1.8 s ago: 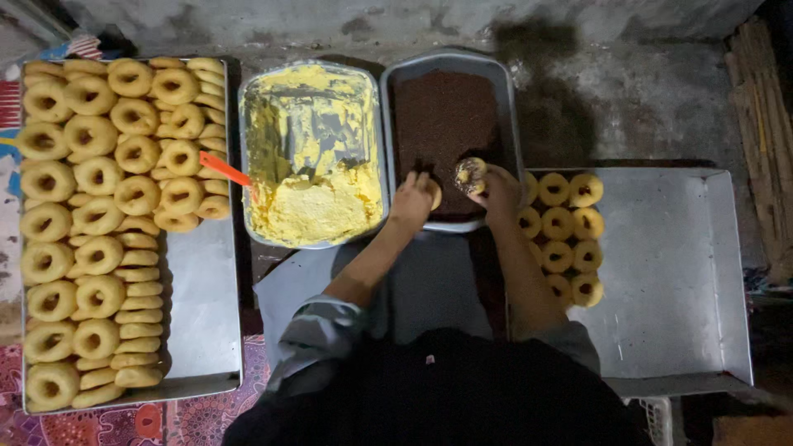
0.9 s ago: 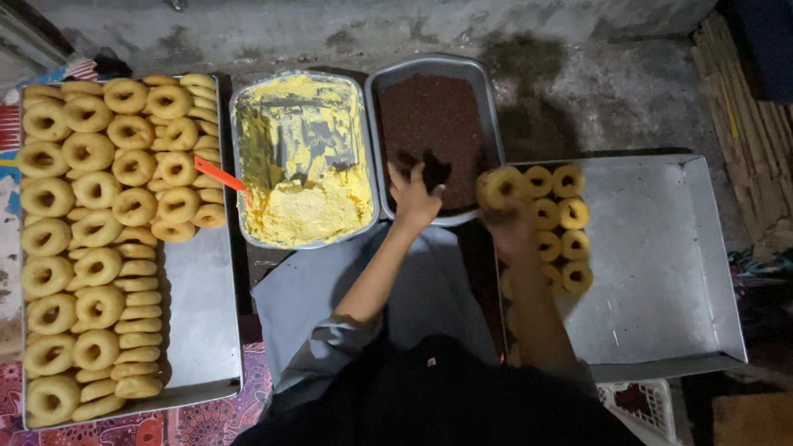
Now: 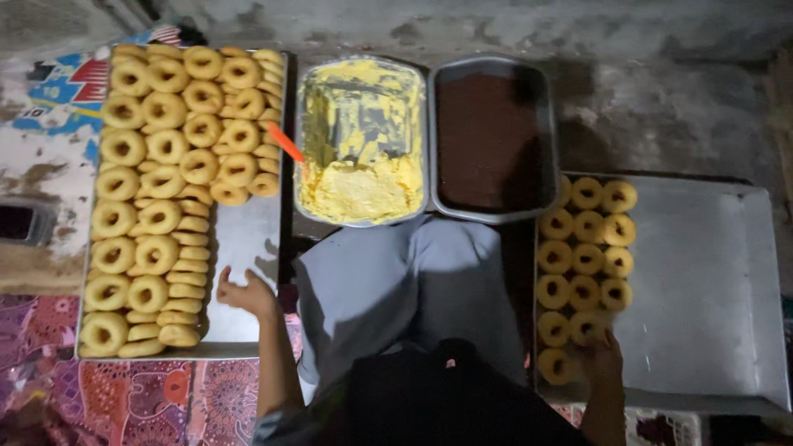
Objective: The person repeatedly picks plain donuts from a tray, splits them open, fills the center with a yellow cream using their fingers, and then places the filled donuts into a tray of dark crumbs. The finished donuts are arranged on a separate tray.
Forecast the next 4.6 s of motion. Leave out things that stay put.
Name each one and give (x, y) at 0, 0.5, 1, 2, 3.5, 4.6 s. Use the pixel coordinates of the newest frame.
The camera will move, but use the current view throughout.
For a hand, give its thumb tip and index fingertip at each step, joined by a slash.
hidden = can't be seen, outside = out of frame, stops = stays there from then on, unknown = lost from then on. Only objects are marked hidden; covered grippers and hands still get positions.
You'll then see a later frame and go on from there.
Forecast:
ring donut: (237, 170) (245, 169) (213, 158) (324, 246) (343, 232) (470, 173)
ring donut: (229, 192) (237, 189) (231, 170) (349, 195) (365, 213) (512, 164)
left hand: (248, 269)/(225, 267) (239, 164)/(219, 175) (219, 161)/(194, 173) (298, 240)/(320, 233) (324, 236)/(342, 221) (456, 172)/(467, 174)
right hand: (589, 325)/(601, 308) (615, 277)/(638, 284) (526, 233)/(535, 227) (354, 209)/(344, 198) (375, 232)/(364, 217) (514, 182)/(513, 173)

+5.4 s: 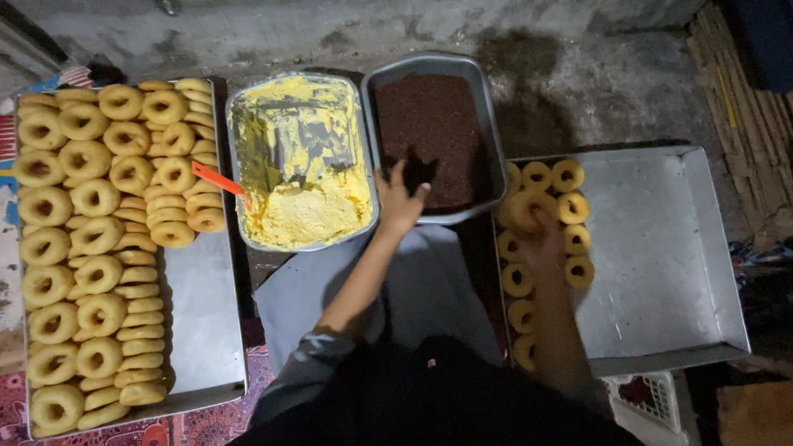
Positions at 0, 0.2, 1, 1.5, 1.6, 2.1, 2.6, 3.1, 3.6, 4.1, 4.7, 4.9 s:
ring donut: (529, 218) (601, 283) hidden hidden hidden hidden hidden hidden hidden hidden hidden hidden
ring donut: (533, 208) (605, 272) (555, 357) (538, 359) stops
ring donut: hidden hidden hidden (164, 233) (159, 233) (276, 291) (278, 290) (281, 280) (283, 273) (276, 278) (285, 276) (278, 278)
ring donut: (172, 234) (172, 234) (172, 234) (165, 244) (161, 244) (281, 283) (290, 233) (297, 233) (288, 232) (284, 257) (306, 232) (266, 275)
left hand: (425, 186)/(398, 160) (379, 194)/(357, 175) (203, 273)/(190, 273) (200, 229)/(172, 224) (200, 232)/(179, 226) (275, 286)/(260, 291) (252, 293)/(266, 281) (257, 281)/(272, 264) (261, 280)/(273, 262) (245, 282)/(267, 259) (256, 284)/(276, 260) (255, 281)/(276, 258)
right hand: (542, 214)/(532, 204) (613, 276)/(610, 268) (557, 341)/(555, 328) (592, 275)/(603, 268) (575, 256)/(585, 252) (318, 301)/(297, 289) (295, 247)/(278, 239) (296, 250)/(281, 239) (287, 252)/(277, 240) (289, 279)/(274, 266) (300, 251)/(291, 240) (283, 292)/(266, 280)

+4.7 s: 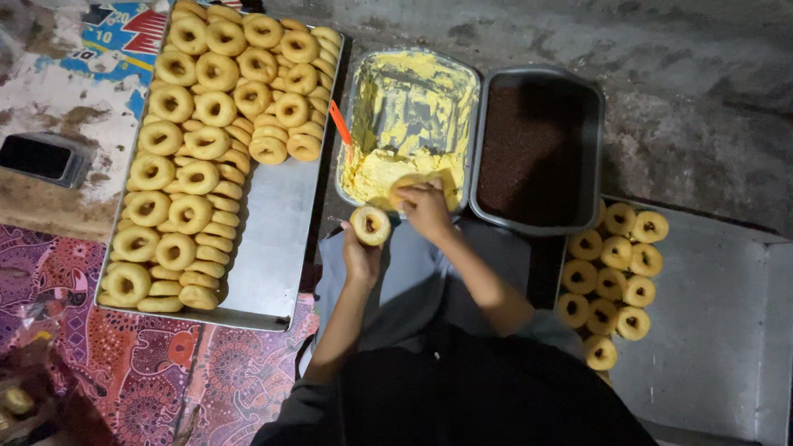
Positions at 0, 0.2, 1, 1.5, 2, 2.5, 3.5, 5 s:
ring donut: (369, 225) (363, 225) (431, 199) (500, 187) (513, 175) (599, 247) hidden hidden
ring donut: (408, 191) (369, 214) (484, 189) (548, 188) (536, 158) (607, 240) (625, 346) (621, 355)
ring donut: (268, 150) (268, 150) (268, 150) (268, 150) (268, 150) (268, 150) (268, 150) (409, 184)
left hand: (343, 223)/(365, 209) (344, 220)/(366, 207) (416, 197)/(430, 190) (499, 192)/(496, 183) (494, 174)/(507, 172) (498, 224)/(492, 222) (281, 172)/(256, 150) (336, 229)/(360, 224)
right hand: (398, 206)/(393, 193) (379, 234)/(370, 218) (480, 208)/(478, 191) (568, 187)/(559, 182) (532, 176)/(538, 158) (620, 246)/(610, 233) (655, 338)/(677, 345) (401, 203)/(393, 193)

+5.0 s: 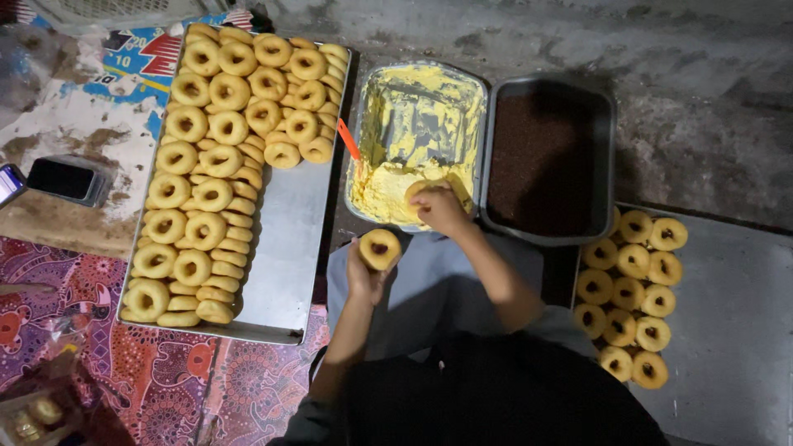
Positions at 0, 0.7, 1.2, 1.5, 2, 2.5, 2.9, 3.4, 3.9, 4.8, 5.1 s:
ring donut: (379, 248) (382, 239) (383, 241) (375, 235) (394, 242) (391, 236) (426, 216) (527, 138) (521, 164) (696, 398) hidden
ring donut: (424, 195) (395, 212) (402, 206) (403, 220) (402, 233) (419, 188) (439, 203) (546, 183) (551, 164) (700, 388) (653, 405)
left hand: (352, 240)/(376, 235) (356, 238)/(377, 229) (363, 239)/(381, 228) (352, 233)/(375, 221) (378, 234)/(399, 224) (371, 235)/(387, 223) (412, 214)/(427, 206) (525, 147)/(518, 136) (506, 160)/(522, 156) (462, 180)/(463, 155) (337, 215)/(327, 200)
right hand: (415, 213)/(408, 204) (394, 233)/(391, 220) (400, 228)/(398, 216) (403, 246)/(396, 230) (415, 255)/(406, 239) (412, 207)/(408, 194) (451, 214)/(449, 198) (557, 182)/(560, 172) (559, 181)/(565, 167) (707, 383)/(704, 380) (664, 393)/(655, 390)

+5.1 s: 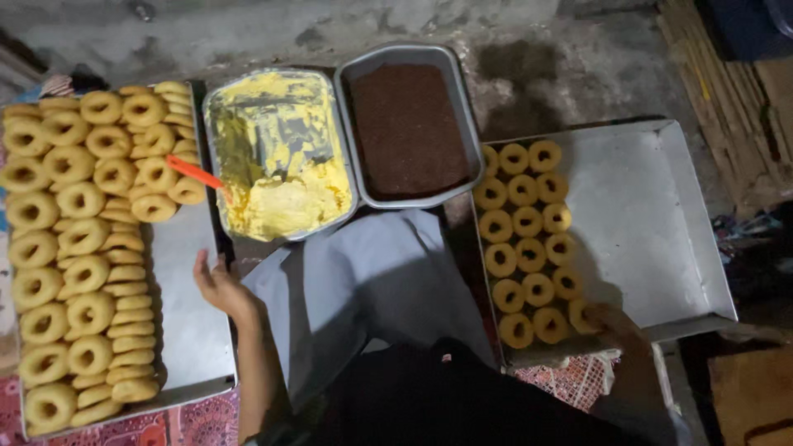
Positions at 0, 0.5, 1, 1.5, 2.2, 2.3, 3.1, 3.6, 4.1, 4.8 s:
ring donut: (154, 207) (154, 207) (159, 217) (187, 250) (305, 373) (296, 370) (331, 417) (299, 398) (304, 304) (273, 289)
ring donut: hidden hidden hidden hidden (327, 281) (336, 289) (383, 317) (377, 313) (351, 266) (301, 202)
left hand: (221, 261)/(207, 249) (180, 259)/(132, 255) (167, 220)/(152, 203) (189, 259)/(176, 247) (306, 346)/(290, 342) (303, 345)/(284, 336) (338, 409)/(316, 380) (317, 379)/(286, 352) (301, 304)/(288, 297) (247, 291)/(246, 278)
right hand: (586, 303)/(582, 302) (576, 307)/(584, 304) (568, 250)/(582, 244) (362, 244)/(353, 225) (349, 277)/(330, 260) (361, 289)/(338, 270) (410, 318)/(389, 297) (403, 321)/(379, 290) (377, 263)/(368, 246) (302, 225)/(300, 209)

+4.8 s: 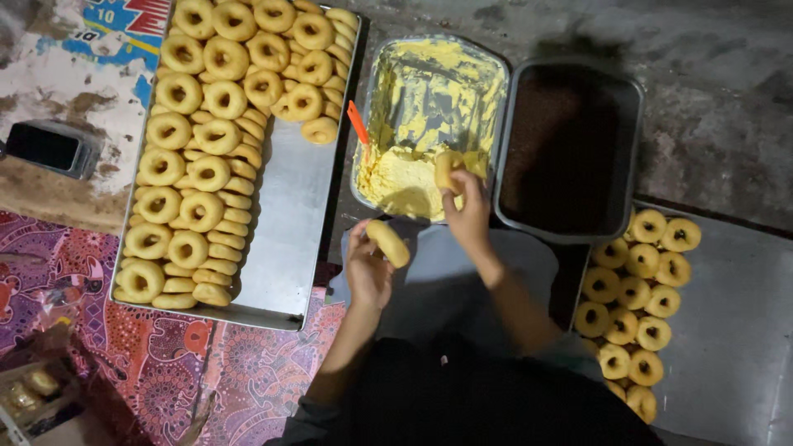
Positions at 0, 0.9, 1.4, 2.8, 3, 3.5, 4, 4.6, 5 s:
ring donut: (387, 243) (381, 234) (376, 226) (551, 134) (547, 127) (578, 161) (729, 254) (705, 247) hidden
ring donut: (449, 172) (416, 186) (400, 209) (572, 172) (578, 173) (593, 145) (740, 245) (713, 240) (728, 239)
left hand: (369, 236)/(369, 222) (354, 225)/(375, 216) (354, 223)/(374, 211) (546, 147)/(539, 135) (541, 135)/(539, 131) (565, 150)/(577, 150) (461, 178)/(457, 151) (242, 258)/(178, 278) (237, 253)/(170, 277)
right hand: (438, 194)/(446, 179) (414, 209)/(404, 195) (399, 235)/(390, 219) (574, 185)/(576, 171) (595, 184)/(591, 170) (613, 158)/(632, 142) (744, 248)/(739, 237) (723, 239)/(724, 249) (720, 256)/(731, 258)

